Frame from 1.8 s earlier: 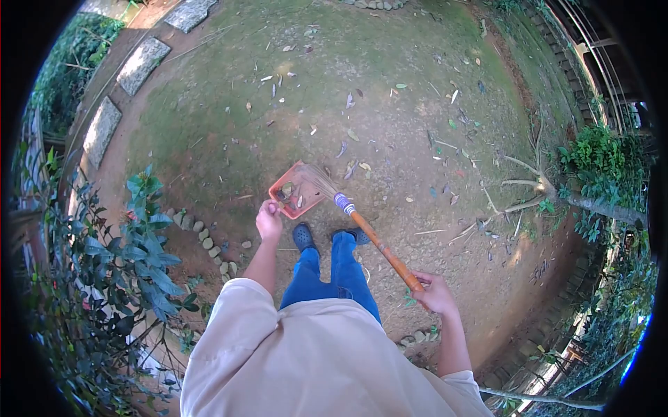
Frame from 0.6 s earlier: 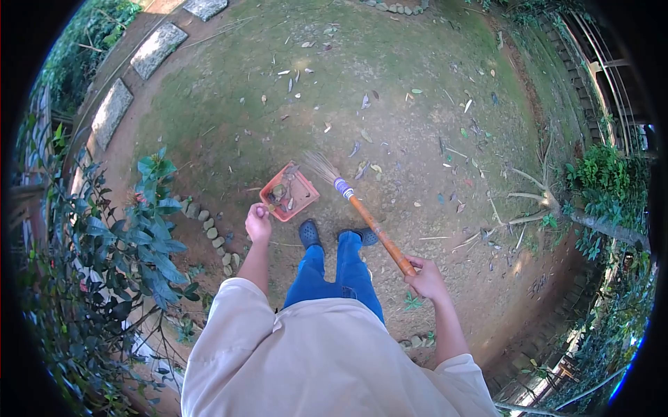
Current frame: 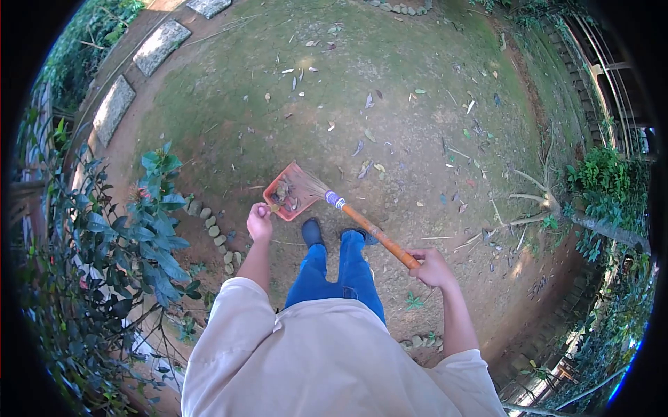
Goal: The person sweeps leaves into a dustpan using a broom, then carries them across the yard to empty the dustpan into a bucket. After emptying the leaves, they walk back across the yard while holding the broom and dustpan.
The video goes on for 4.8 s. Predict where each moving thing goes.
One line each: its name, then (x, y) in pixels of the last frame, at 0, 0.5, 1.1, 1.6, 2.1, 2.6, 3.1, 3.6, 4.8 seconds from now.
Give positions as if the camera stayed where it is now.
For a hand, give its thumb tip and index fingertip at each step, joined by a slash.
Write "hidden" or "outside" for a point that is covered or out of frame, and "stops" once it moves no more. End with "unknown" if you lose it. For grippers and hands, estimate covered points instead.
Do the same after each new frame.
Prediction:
orange long-handled dustpan: (290, 193) (288, 194) (284, 194) (285, 194) (299, 187) (312, 190) (319, 186) (341, 186) (352, 183)
straw broom with orange handle: (361, 220) (369, 203) (350, 204) (362, 213) (390, 217) (385, 231) (405, 230) (430, 221) (435, 226)
pile of dry leaves: (284, 194) (282, 196) (277, 197) (277, 196) (291, 190) (305, 191) (312, 187) (334, 186) (347, 184)
left hand: (267, 213)/(263, 207) (263, 218)/(259, 211) (259, 219)/(255, 211) (261, 216)/(256, 210) (275, 214)/(270, 207) (289, 209)/(286, 202) (299, 206)/(295, 198) (323, 197)/(321, 189) (333, 197)/(333, 190)
right hand: (411, 273)/(408, 252) (415, 266)/(414, 246) (393, 255)/(389, 234) (419, 278)/(415, 255) (430, 286)/(432, 264) (426, 296)/(426, 277) (433, 300)/(436, 280) (444, 282)/(449, 264) (450, 289)/(456, 272)

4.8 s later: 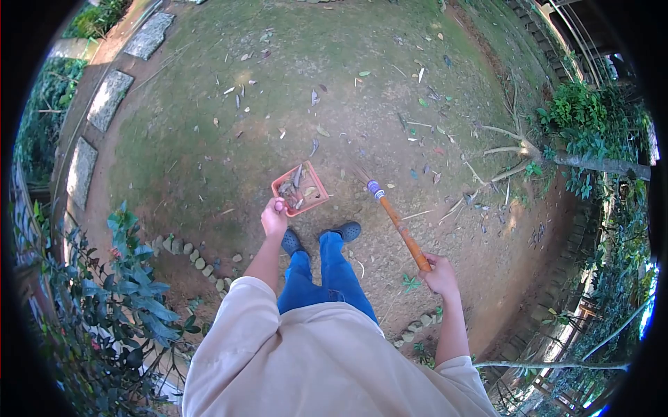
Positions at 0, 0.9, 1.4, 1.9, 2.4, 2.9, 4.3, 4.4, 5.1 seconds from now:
orange long-handled dustpan: (299, 190) (290, 191) (288, 178) (288, 173) (285, 176) (284, 178) (282, 187) (280, 187) (304, 186)
straw broom with orange handle: (390, 212) (383, 219) (378, 189) (369, 206) (372, 189) (359, 216) (361, 222) (358, 226) (401, 221)
pile of dry leaves: (293, 192) (285, 194) (284, 180) (284, 175) (281, 178) (281, 179) (280, 187) (278, 189) (302, 187)
left hand: (283, 209)/(281, 202) (272, 206)/(268, 200) (272, 196)/(268, 189) (270, 192)/(268, 186) (272, 200)/(270, 193) (271, 200)/(268, 193) (265, 203)/(262, 196) (264, 204)/(261, 196) (287, 200)/(284, 193)
right hand: (421, 274)/(425, 254) (421, 284)/(424, 263) (411, 248)/(413, 229) (426, 269)/(423, 248) (409, 249)/(410, 227) (411, 278)/(409, 258) (412, 279)/(409, 260) (412, 286)/(409, 265) (429, 288)/(435, 269)

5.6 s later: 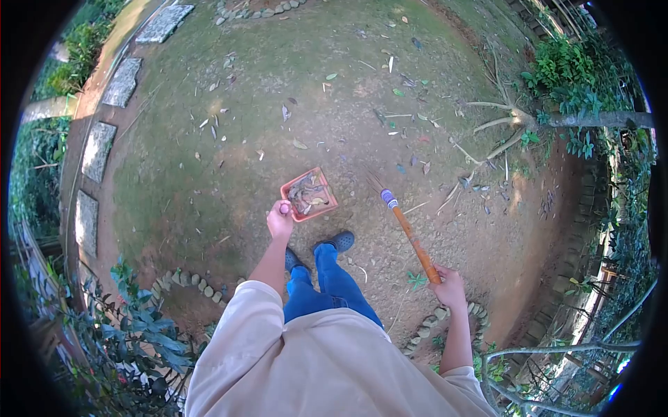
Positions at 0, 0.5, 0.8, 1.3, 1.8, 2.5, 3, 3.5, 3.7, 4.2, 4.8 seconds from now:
orange long-handled dustpan: (308, 195) (325, 188) (323, 193) (337, 197) (345, 195) (350, 197) (355, 195) (347, 189) (340, 182) (335, 181) (332, 190)
straw broom with orange handle: (403, 222) (400, 232) (409, 238) (424, 251) (413, 254) (429, 244) (412, 250) (421, 237) (424, 226) (406, 226) (412, 240)
pile of dry leaves: (306, 196) (323, 188) (321, 193) (335, 197) (344, 195) (349, 196) (353, 194) (344, 188) (337, 181) (332, 180) (329, 189)
left hand: (290, 211)/(286, 204) (305, 204)/(301, 198) (303, 207)/(300, 200) (314, 207)/(313, 200) (326, 206)/(327, 198) (330, 203)/(328, 194) (334, 202)/(333, 193) (323, 195)/(321, 187) (319, 193)/(317, 184) (318, 193)/(316, 185) (311, 200)/(307, 192)
right hand: (430, 287)/(438, 266) (445, 299)/(445, 280) (436, 308)/(441, 290) (433, 316)/(442, 300) (431, 316)/(436, 299) (433, 309)/(442, 291) (432, 315)/(436, 297) (436, 305)/(441, 289) (437, 289)/(444, 273) (428, 287)/(431, 269) (432, 312)/(437, 294)

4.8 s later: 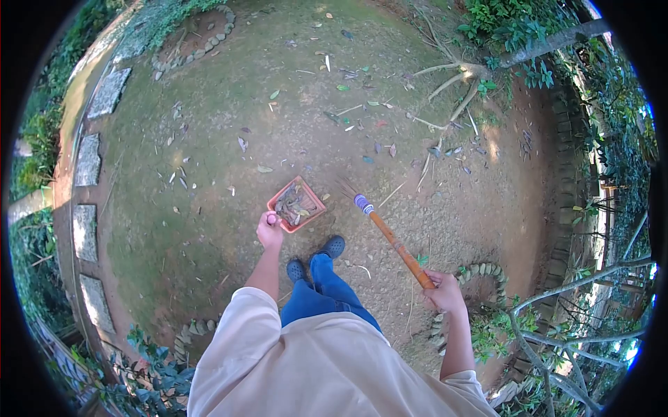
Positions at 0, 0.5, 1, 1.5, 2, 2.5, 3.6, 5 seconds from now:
orange long-handled dustpan: (295, 205) (287, 218) (281, 222) (262, 208) (262, 185) (261, 187) (251, 205) (234, 190)
straw broom with orange handle: (383, 228) (366, 248) (365, 244) (349, 199) (340, 170) (341, 157) (330, 195) (298, 162)
pile of dry leaves: (292, 205) (285, 218) (279, 224) (259, 209) (260, 187) (260, 189) (250, 207) (232, 191)
left hand: (279, 220)/(273, 214) (275, 233)/(270, 226) (265, 234)/(259, 227) (252, 223)/(244, 218) (255, 203)/(248, 200) (250, 203)/(242, 200) (242, 224)/(236, 219) (228, 213)/(221, 211)
right hand: (425, 292)/(426, 273) (405, 304)/(406, 284) (407, 310)/(410, 289) (394, 258)/(396, 238) (399, 204)/(393, 189) (408, 195)/(401, 177) (398, 236)/(392, 216) (372, 180)/(363, 166)

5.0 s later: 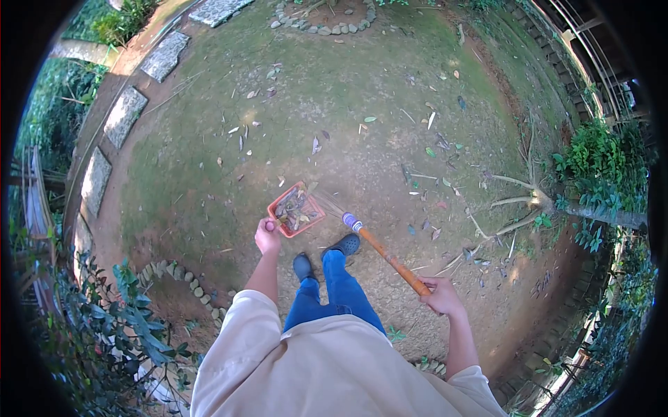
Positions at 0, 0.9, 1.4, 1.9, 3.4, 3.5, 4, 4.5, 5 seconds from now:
orange long-handled dustpan: (295, 211) (287, 225) (275, 230) (268, 232) (248, 218) (247, 218) (244, 223) (243, 225) (251, 203)
straw broom with orange handle: (373, 242) (357, 265) (356, 246) (338, 255) (305, 223) (304, 228) (298, 207) (289, 229) (324, 201)
pile of dry leaves: (292, 211) (285, 225) (272, 230) (267, 233) (245, 219) (244, 220) (240, 224) (239, 226) (247, 205)
left hand: (277, 228)/(272, 222) (269, 242)/(266, 237) (261, 245)/(256, 240) (258, 248)/(252, 242) (240, 241)/(234, 237) (237, 243)/(231, 239) (233, 248)/(227, 244) (232, 247)/(226, 244) (237, 226)/(230, 222)
right hand: (421, 301)/(420, 281) (403, 324)/(404, 303) (396, 307)/(399, 285) (378, 303)/(379, 283) (367, 259)/(361, 238) (370, 267)/(365, 247) (351, 252)/(347, 231) (355, 271)/(349, 250) (381, 260)/(381, 238)

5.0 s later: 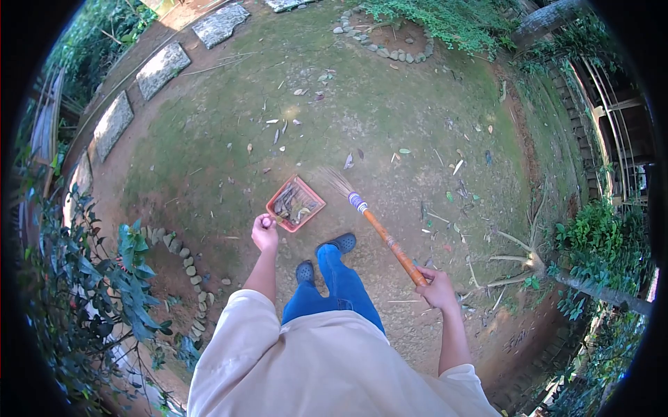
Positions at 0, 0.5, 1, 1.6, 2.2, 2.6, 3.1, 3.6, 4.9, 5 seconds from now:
orange long-handled dustpan: (294, 204) (326, 175) (332, 169) (327, 170) (329, 167) (310, 166) (251, 170) (225, 176) (209, 187) (211, 189)
straw broom with orange handle: (377, 225) (416, 188) (405, 197) (407, 184) (405, 184) (387, 159) (336, 147) (295, 141) (260, 118) (259, 123)
pile of dry leaves: (290, 205) (322, 176) (329, 170) (323, 171) (325, 168) (307, 167) (250, 172) (223, 178) (209, 190) (210, 192)
left hand: (273, 223)/(268, 217) (304, 193)/(299, 187) (311, 184)/(307, 178) (312, 188)/(308, 182) (309, 184)/(305, 177) (280, 188)/(273, 183) (236, 196)/(230, 192) (216, 200)/(210, 197) (211, 217)/(203, 215) (213, 215)/(206, 214)
right hand: (418, 290)/(419, 270) (438, 247)/(441, 232) (444, 247)/(442, 232) (443, 239)/(442, 222) (459, 246)/(453, 229) (437, 216)/(434, 199) (390, 196)/(389, 180) (342, 179)/(340, 163) (312, 133)/(308, 121) (315, 131)/(308, 121)

